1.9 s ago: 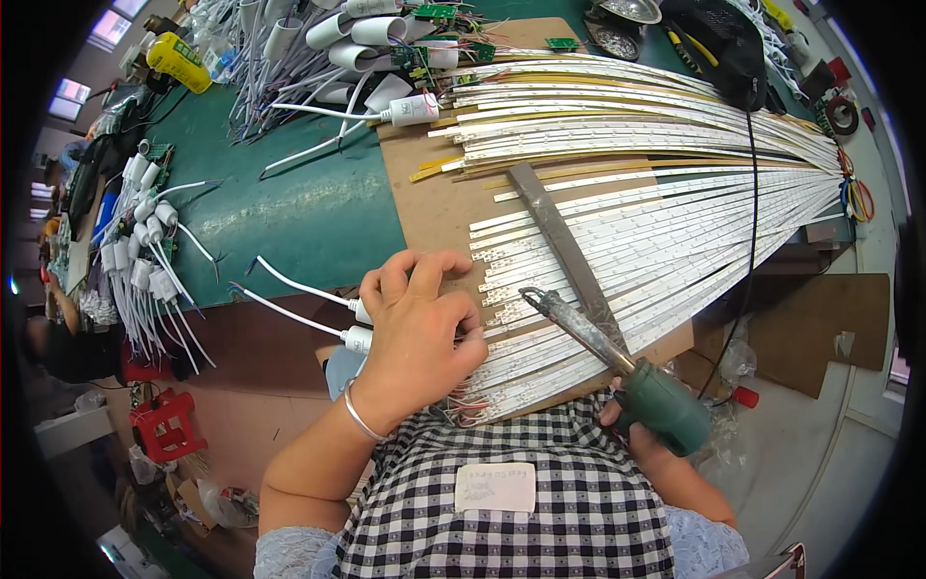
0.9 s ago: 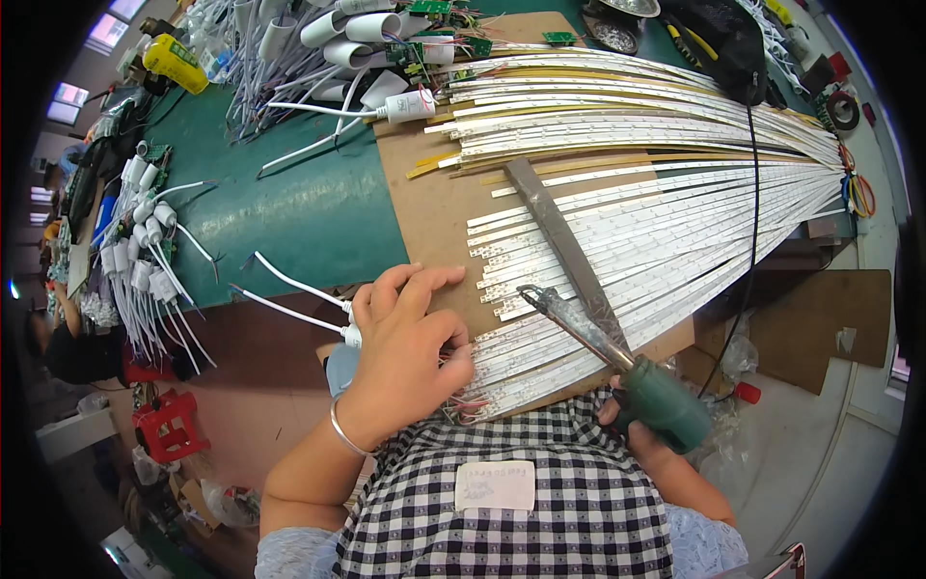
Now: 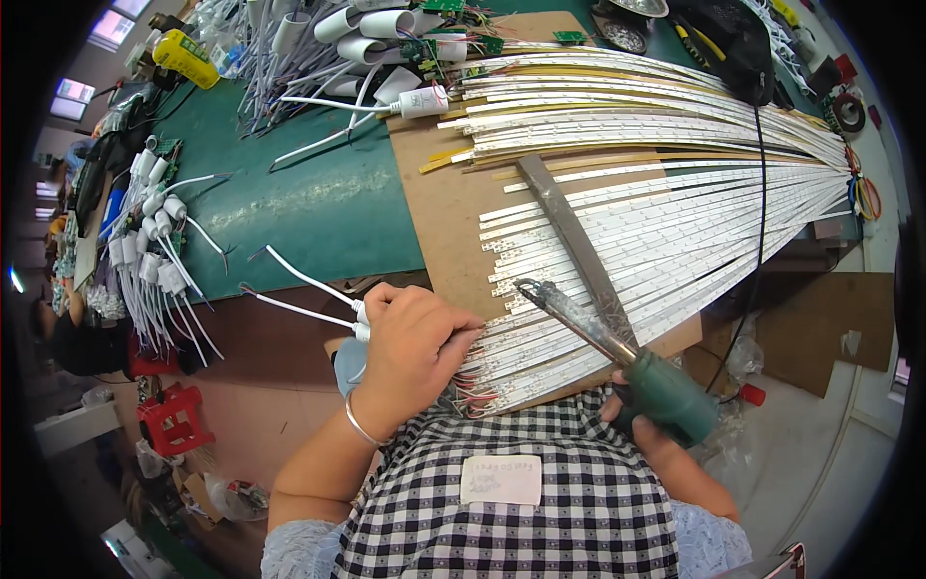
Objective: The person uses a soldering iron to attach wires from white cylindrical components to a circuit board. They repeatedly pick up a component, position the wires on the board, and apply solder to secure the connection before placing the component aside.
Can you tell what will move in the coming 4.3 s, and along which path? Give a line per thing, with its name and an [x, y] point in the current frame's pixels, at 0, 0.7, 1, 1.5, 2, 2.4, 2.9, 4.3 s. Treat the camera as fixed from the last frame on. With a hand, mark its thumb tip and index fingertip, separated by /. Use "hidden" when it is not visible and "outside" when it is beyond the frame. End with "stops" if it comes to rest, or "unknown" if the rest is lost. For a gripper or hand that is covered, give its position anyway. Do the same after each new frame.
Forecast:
green soldering gun: [658, 386] [656, 389] [603, 285] [599, 284] [658, 403] [634, 408] [653, 407] [704, 368]
left hand: [468, 333]/[469, 329] [476, 334]/[477, 329] [477, 330]/[476, 325] [480, 329]/[478, 324] [482, 332]/[481, 328] [479, 331]/[483, 332] [482, 333]/[481, 329] [396, 116]/[408, 88]
right hand: [627, 418]/[616, 385] [628, 422]/[615, 378] [583, 351]/[558, 285] [576, 342]/[555, 280] [626, 424]/[621, 390] [604, 436]/[610, 397] [620, 425]/[615, 396] [684, 401]/[665, 356]

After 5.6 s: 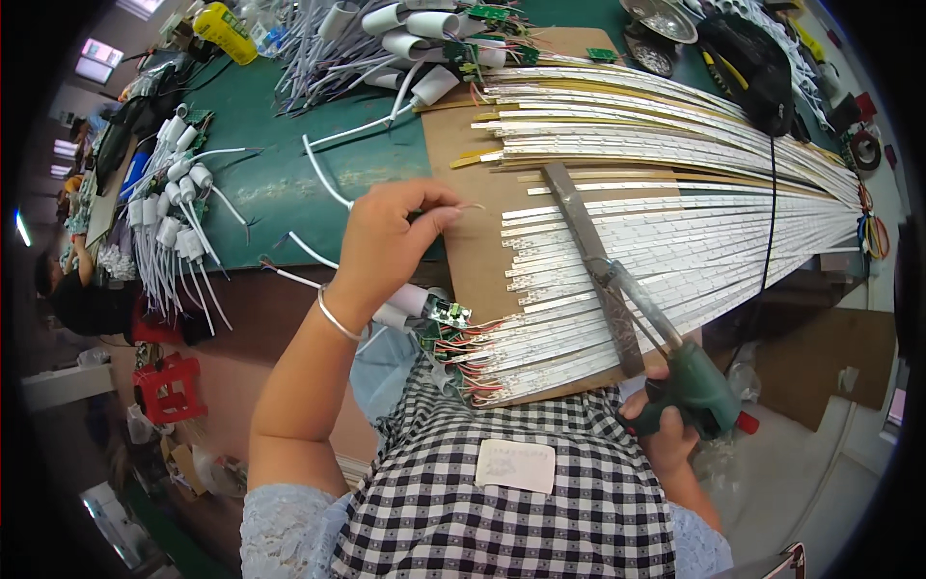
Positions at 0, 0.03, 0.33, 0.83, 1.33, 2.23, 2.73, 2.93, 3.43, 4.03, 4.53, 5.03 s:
green soldering gun: [693, 381] [691, 380] [706, 360] [581, 314] [583, 327] [592, 283] [619, 289] [676, 350] [668, 405] [659, 413] [646, 414] [639, 412]
white cylindrical component with cable and circuit board: [373, 216] [376, 218] [408, 247] [453, 268] [433, 281] [424, 271] [420, 269] [422, 276] [419, 272] [423, 270] stops
left hand: [445, 211]/[445, 200] [452, 220]/[451, 210] [495, 279]/[492, 273] [513, 347]/[521, 339] [508, 363]/[522, 352] [496, 346]/[502, 334] [470, 309]/[477, 302] [498, 308]/[503, 304] [505, 314]/[508, 307] [499, 322]/[509, 317] stops
right hand: [668, 408]/[655, 365] [667, 410]/[654, 366] [682, 397]/[648, 353] [529, 362]/[539, 327] [532, 368]/[541, 341] [530, 346]/[535, 334] [548, 344]/[553, 338] [597, 377]/[597, 369] [609, 419]/[613, 407] [613, 419]/[615, 406] [613, 439]/[618, 406] [609, 431]/[612, 408]

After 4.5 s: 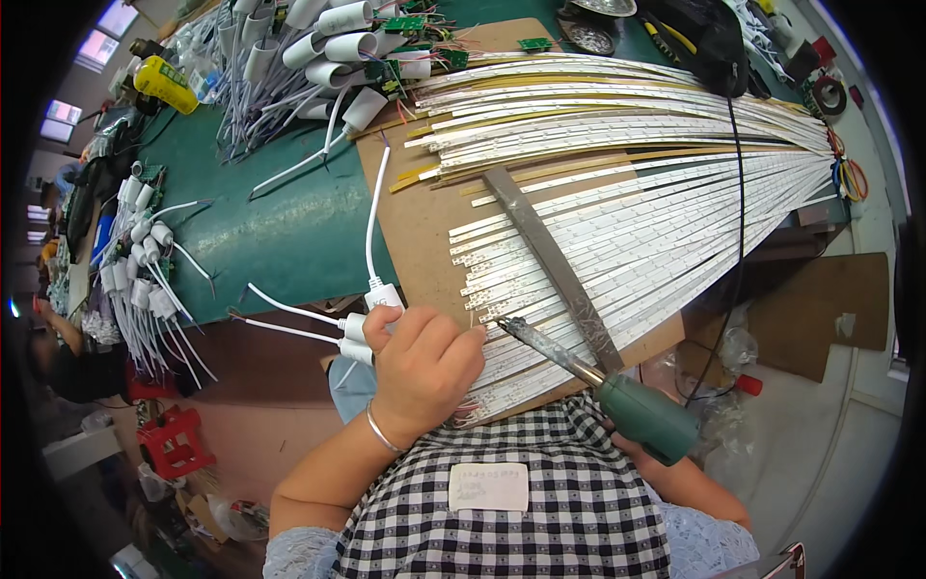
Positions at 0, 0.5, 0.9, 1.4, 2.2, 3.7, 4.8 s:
green soldering gun: [635, 408] [627, 408] [632, 415] [659, 402] [601, 303] stops
right hand: [605, 438]/[605, 404] [599, 432]/[597, 409] [600, 441]/[606, 403] [611, 433]/[612, 384] [548, 367]/[564, 276] [544, 371]/[555, 284] [544, 367]/[559, 282]

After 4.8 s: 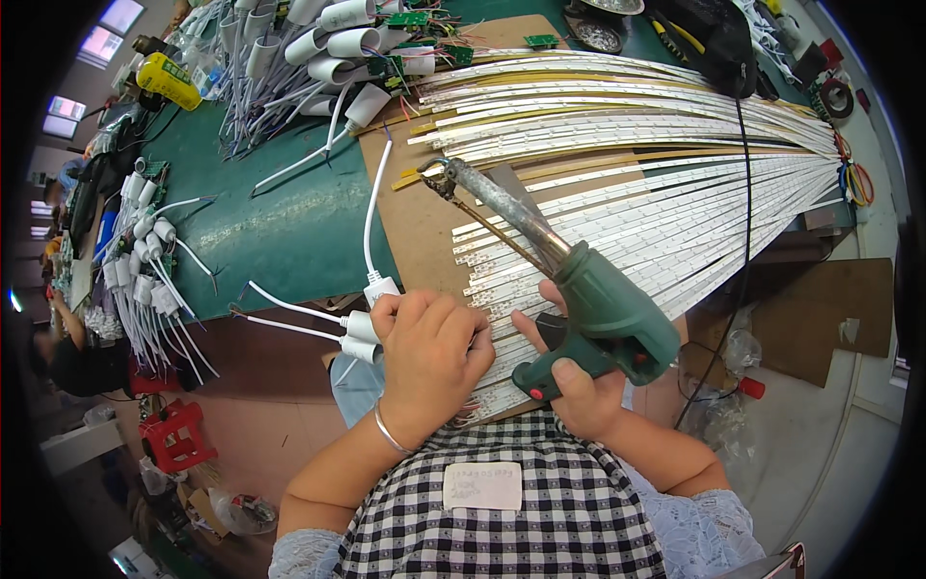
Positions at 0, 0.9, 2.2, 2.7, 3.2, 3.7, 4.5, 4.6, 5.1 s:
green soldering gun: [605, 300] [641, 420] [673, 390] [679, 384] [690, 381] [691, 373] [760, 310] [764, 308] [751, 305]
white cylindrical component with cable and circuit board: [382, 294] [387, 293] [383, 294] [382, 297] [378, 317] [363, 374] [360, 344] stops
left hand: [481, 334]/[480, 328] [482, 333]/[478, 336] [479, 333]/[477, 335] [474, 339]/[476, 331] [363, 304]/[373, 294] [332, 363]/[346, 351] [458, 366]/[465, 340] [432, 339]/[435, 314] [353, 136]/[350, 110]
right hand: [547, 369]/[563, 283] [621, 441]/[616, 409] [633, 424]/[630, 365] [641, 417]/[637, 364] [651, 416]/[645, 363] [653, 409]/[644, 356] [738, 346]/[736, 299] [739, 346]/[738, 298] [727, 348]/[725, 297]

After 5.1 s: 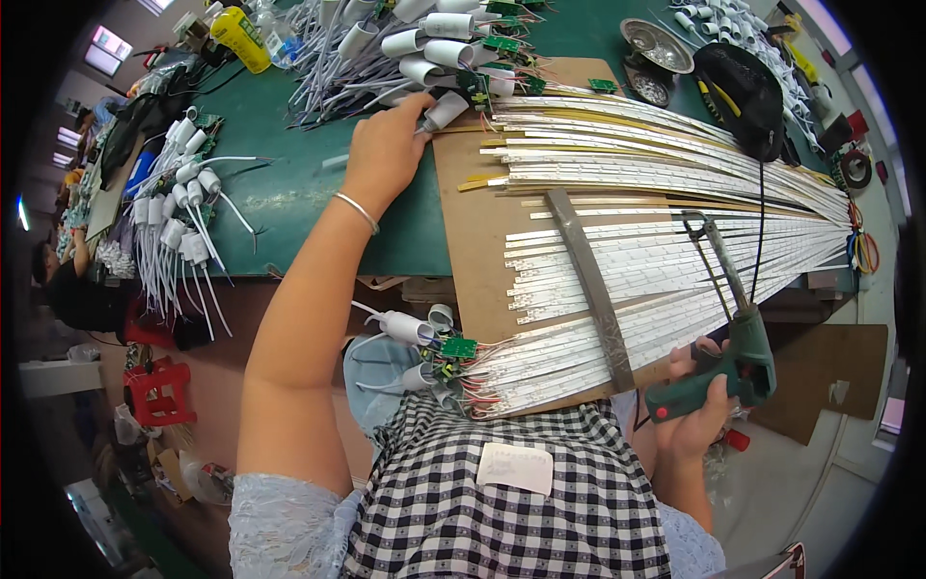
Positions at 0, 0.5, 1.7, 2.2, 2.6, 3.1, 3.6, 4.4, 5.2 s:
green soldering gun: [748, 345] [737, 339] [717, 361] [651, 425] [634, 435] [629, 433] [622, 432] [623, 435] [651, 425]
white cylindrical component with cable and circuit board: [444, 110] [350, 207] [465, 242] [460, 248] [462, 258] stops
white cylindrical component with cable and circuit board: hidden [382, 167] [366, 202] stops
left hand: [423, 134]/[425, 110] [287, 219]/[302, 205] [495, 324]/[504, 316] [503, 325]/[504, 323] [500, 332]/[504, 331] [503, 334]/[501, 338] stops
right hand: [724, 378]/[726, 336] [714, 377]/[711, 334] [687, 401]/[673, 357] [612, 447]/[612, 424] [616, 413]/[601, 410] [611, 431]/[605, 407] [602, 443]/[601, 407] [621, 445]/[600, 418] [614, 441]/[616, 412]

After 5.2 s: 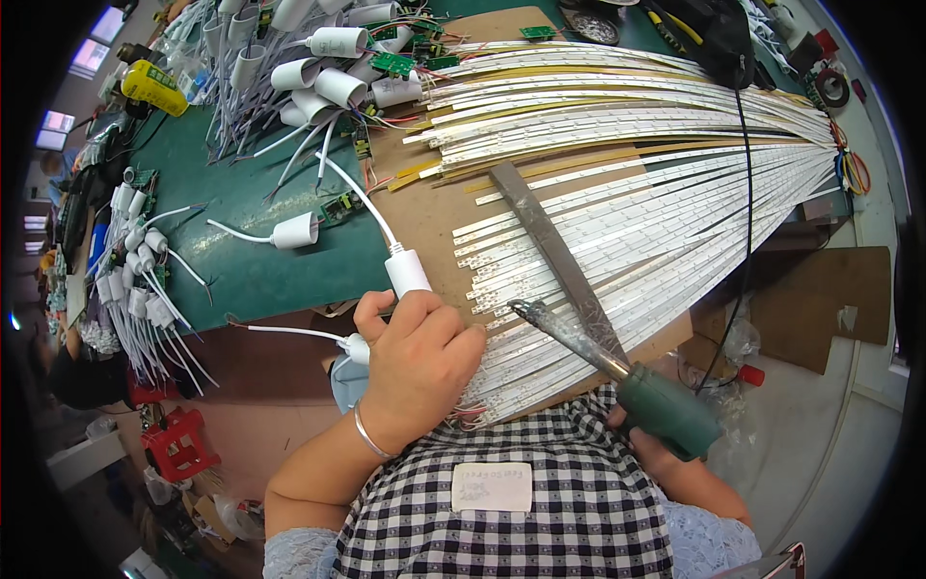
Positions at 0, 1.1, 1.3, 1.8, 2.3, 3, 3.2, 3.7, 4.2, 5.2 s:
green soldering gun: [657, 402] [672, 332] [674, 333] [685, 351] [664, 399] [636, 412] [638, 411] [712, 371] [712, 361] [678, 388]
left hand: [474, 337]/[469, 346] [469, 353]/[475, 342] [464, 367]/[474, 355] [466, 359]/[469, 352] [476, 333]/[475, 332] stops
right hand: [619, 427]/[617, 393] [629, 395]/[616, 314] [635, 397]/[626, 314] [648, 410]/[640, 330] [629, 428]/[628, 374] [609, 448]/[617, 401] [611, 442]/[618, 400] [677, 411]/[668, 361] [679, 401]/[670, 344] [645, 424]/[639, 376]

